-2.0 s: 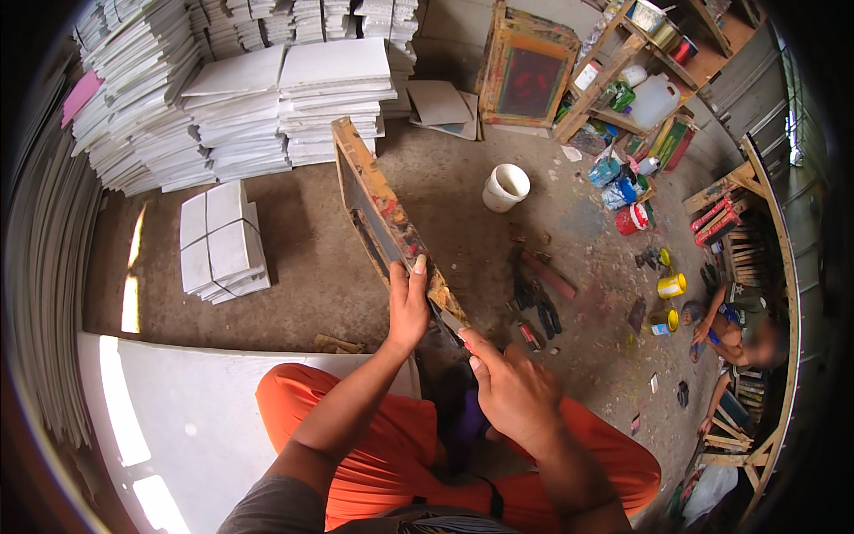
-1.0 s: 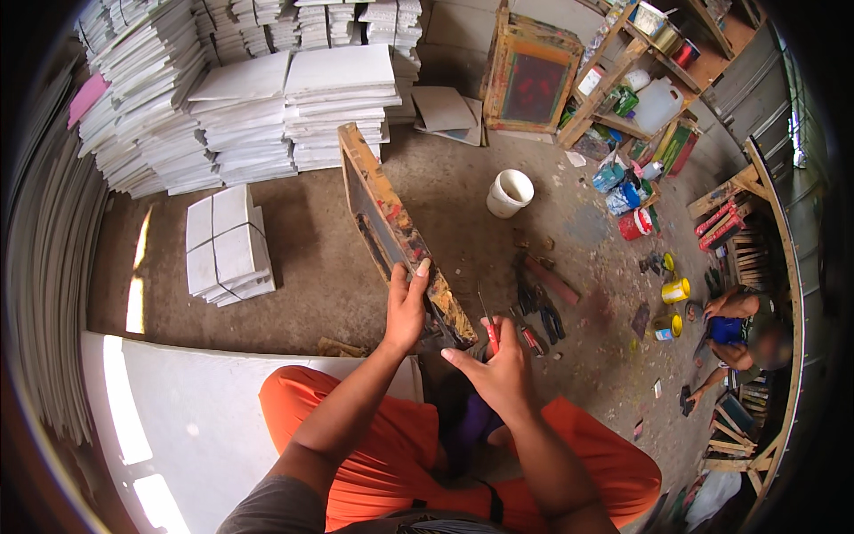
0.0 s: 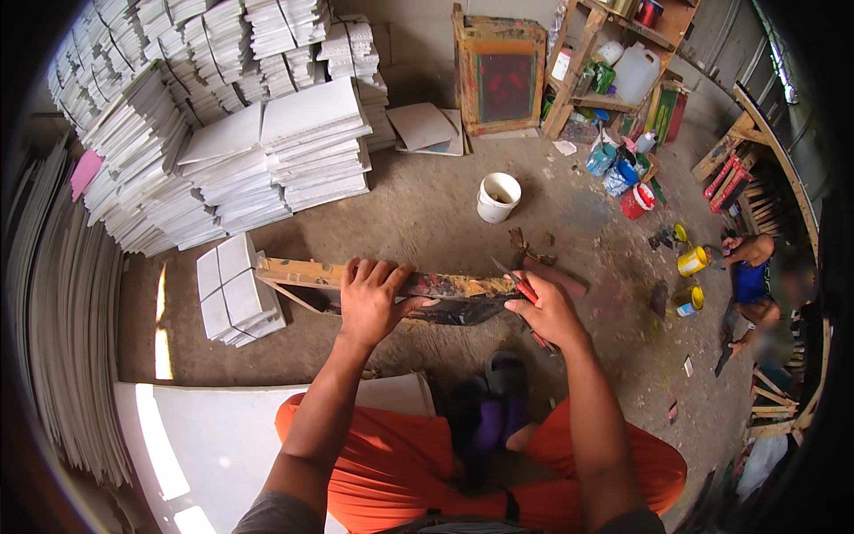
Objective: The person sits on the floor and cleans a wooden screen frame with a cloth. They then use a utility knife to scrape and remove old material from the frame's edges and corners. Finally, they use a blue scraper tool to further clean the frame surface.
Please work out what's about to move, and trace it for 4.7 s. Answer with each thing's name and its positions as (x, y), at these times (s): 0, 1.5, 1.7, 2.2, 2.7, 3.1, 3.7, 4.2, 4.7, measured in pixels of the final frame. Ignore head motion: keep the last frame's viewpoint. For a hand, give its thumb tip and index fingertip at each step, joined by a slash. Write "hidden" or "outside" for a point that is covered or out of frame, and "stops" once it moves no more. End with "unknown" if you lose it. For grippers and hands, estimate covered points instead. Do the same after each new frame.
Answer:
paint-stained wooden screen frame with dark mesh: (387, 290) (382, 326) (383, 326) (385, 328) (383, 328) (389, 328) (396, 313) stops
red utility knife: (523, 287) (470, 323) (473, 321) (469, 315) (476, 319) (482, 322) (492, 326) (483, 320) hidden
left hand: (422, 300)/(406, 267) (433, 319)/(408, 295) (434, 321)/(409, 298) (437, 320)/(412, 300) (438, 321)/(413, 300) (440, 325)/(417, 301) (449, 320)/(428, 292) stops
right hand: (508, 302)/(514, 276) (472, 330)/(477, 293) (473, 325)/(477, 289) (471, 325)/(472, 288) (476, 324)/(470, 291) (497, 310)/(495, 277) (495, 334)/(500, 294) (488, 331)/(483, 297) (508, 315)/(504, 281)

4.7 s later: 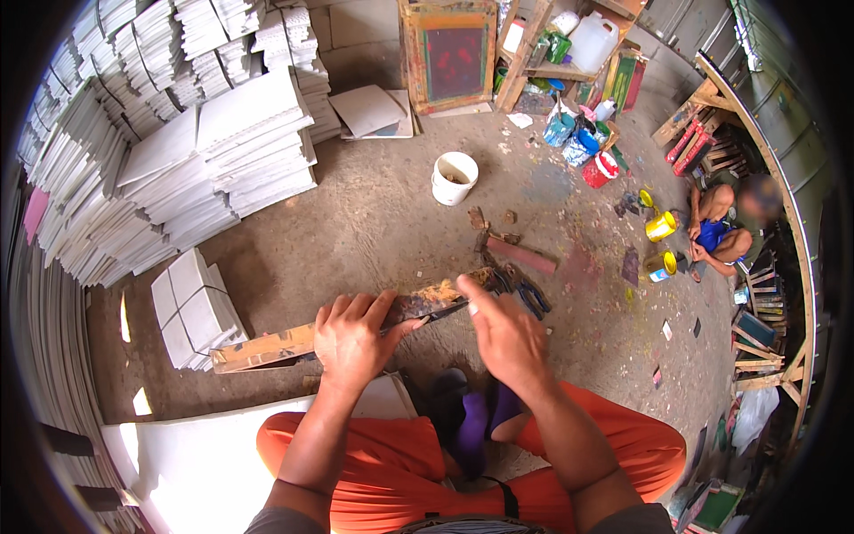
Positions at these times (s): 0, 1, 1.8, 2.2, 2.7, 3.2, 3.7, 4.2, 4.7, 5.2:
paint-stained wooden screen frame with dark mesh: (358, 322) (359, 324) (357, 321) (359, 321) (359, 318) (363, 311) (366, 301) (372, 279) (372, 246) (356, 261)
red utility knife: hidden hidden (512, 330) (528, 332) (509, 325) (540, 310) (561, 306) stops
left hand: (416, 326)/(389, 297) (415, 327)/(390, 299) (410, 325)/(385, 295) (411, 322)/(386, 294) (405, 314)/(381, 288) (399, 307)/(376, 280) (397, 302)/(372, 275) (404, 292)/(380, 260) (409, 271)/(395, 236) (405, 288)/(391, 255)
right hand: (478, 310)/(470, 275) (472, 324)/(461, 296) (517, 284)/(499, 302) (507, 295)/(514, 313) (510, 306)/(507, 299) (545, 302)/(536, 302) (551, 311)/(556, 304) (566, 309)/(573, 302) (460, 269)/(465, 255) (450, 277)/(454, 280)

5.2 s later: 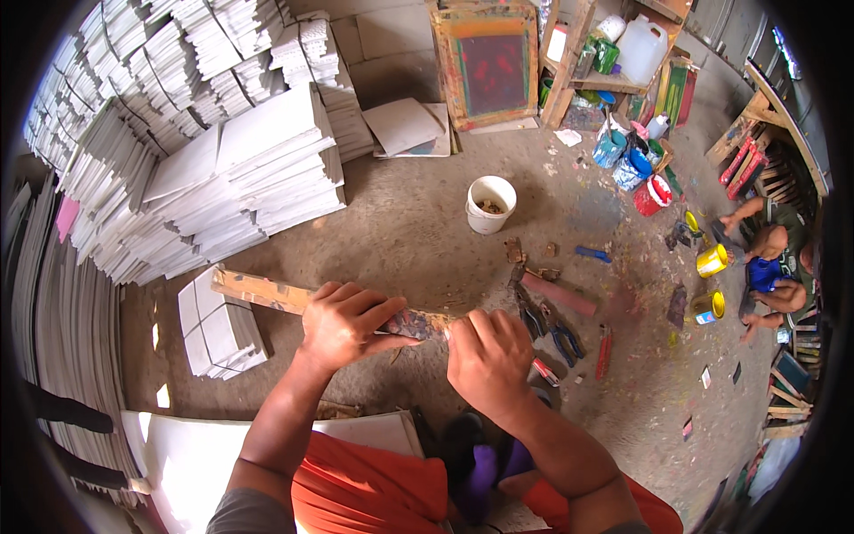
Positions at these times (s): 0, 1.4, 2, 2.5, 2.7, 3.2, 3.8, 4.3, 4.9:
paint-stained wooden screen frame with dark mesh: (358, 308) (363, 332) (349, 348) (335, 372) (332, 372) (366, 325) (368, 331) (362, 330) (358, 329)
left hand: (411, 339)/(398, 304) (412, 347)/(426, 352) (421, 362)/(434, 357) (326, 395)/(357, 370) (312, 397)/(337, 368) (320, 356)/(354, 342) (312, 365)/(342, 356) (304, 354)/(341, 340) (304, 344)/(346, 327)
right hand: (460, 333)/(463, 338) (449, 398)/(463, 360) (440, 390)/(452, 363) (430, 414)/(437, 416) (414, 420)/(426, 421) (423, 389)/(427, 394) (447, 387)/(446, 385) (412, 436)/(402, 418) (400, 427)/(399, 415)

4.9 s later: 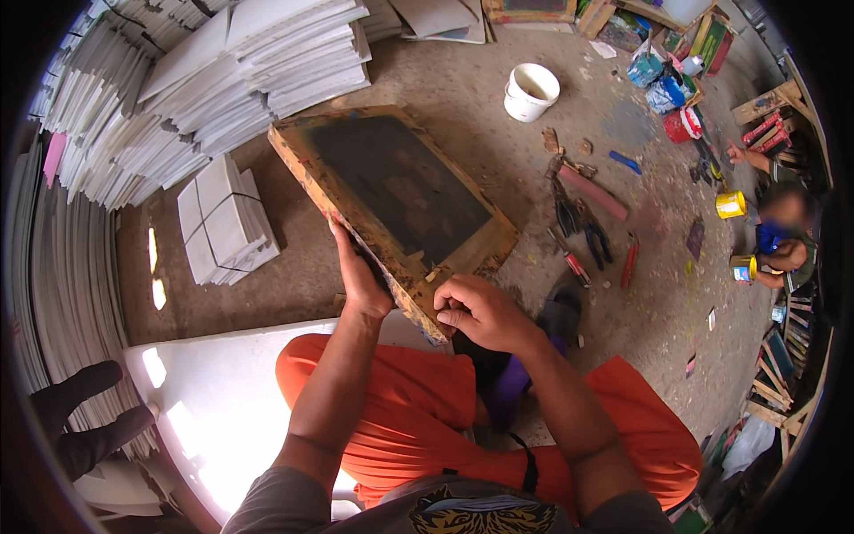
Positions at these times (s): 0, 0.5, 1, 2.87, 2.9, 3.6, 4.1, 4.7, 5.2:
right hand: (442, 318)/(442, 303) (438, 308)/(442, 305) (442, 315)/(445, 310) (530, 255)/(533, 249) (530, 256)/(533, 249) (495, 301)/(502, 299) (417, 272)/(426, 260) (450, 260)/(458, 263) (533, 252)/(535, 255)

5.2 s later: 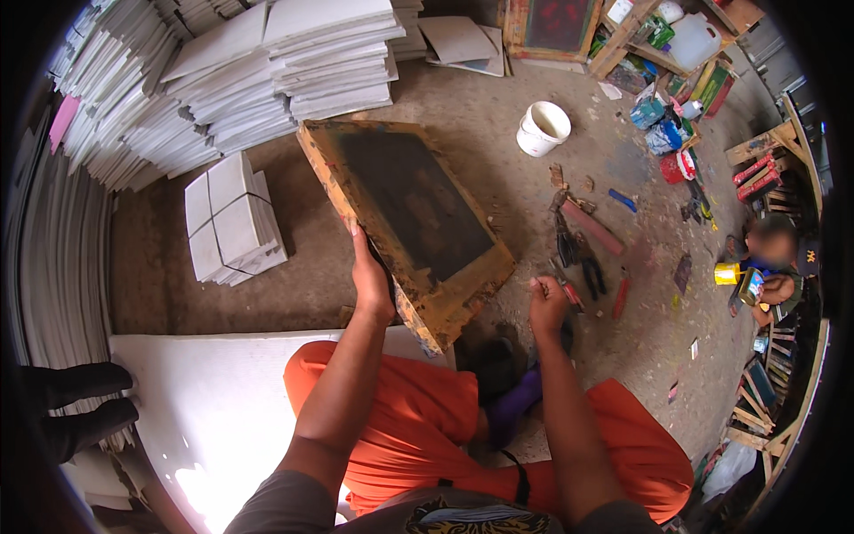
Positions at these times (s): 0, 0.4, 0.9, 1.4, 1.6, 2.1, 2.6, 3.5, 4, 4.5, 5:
paint-stained wooden screen frame with dark mesh: (406, 216) (408, 217) (408, 216) (408, 213) (409, 212) (436, 181) (448, 179) (470, 182) (443, 211) (409, 255) (448, 244)
left hand: (352, 226)/(378, 228) (353, 224)/(376, 224) (355, 224)/(379, 223) (356, 225)/(381, 225) (359, 229)/(390, 226) (382, 264)/(398, 234) (359, 263)/(403, 236) (359, 241)/(400, 224) (349, 233)/(347, 225) (453, 292)/(423, 236) (500, 262)/(463, 236)
right hand: (533, 280)/(535, 283) (525, 297)/(534, 305) (529, 305)/(528, 299) (519, 312)/(525, 311) (520, 314)/(525, 310) (518, 292)/(529, 290) (558, 252)/(536, 250) (598, 262)/(610, 250) (541, 322)/(591, 289) (513, 301)/(542, 262) (575, 258)/(589, 250)

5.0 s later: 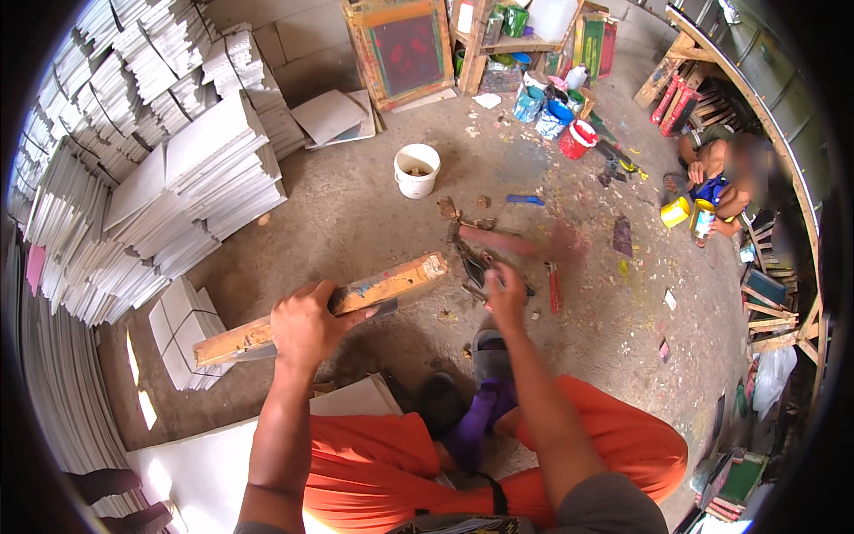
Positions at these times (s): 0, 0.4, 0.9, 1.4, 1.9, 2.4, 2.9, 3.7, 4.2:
paint-stained wooden screen frame with dark mesh: (324, 312) (329, 311) (353, 263) (326, 277) (322, 299) (311, 284) (330, 252) (318, 308) (295, 303)
blue utility knife: (524, 199) (524, 199) (525, 201) (519, 213) (467, 231) (448, 249) (413, 257) (330, 291) (313, 320)
left hand: (374, 313)/(336, 302) (365, 318)/(330, 304) (358, 282)/(335, 256) (351, 290)/(319, 273) (368, 287)/(331, 288) (329, 256)/(304, 273) (304, 229)/(320, 236) (209, 271)/(219, 231) (189, 277)/(243, 261)
right hand: (485, 277)/(499, 264) (532, 279)/(548, 267) (521, 216)/(522, 198) (523, 220)/(527, 219) (471, 240)/(472, 219) (455, 260)/(446, 232) (423, 260)/(407, 231) (356, 328)/(357, 280) (359, 330)/(346, 291)

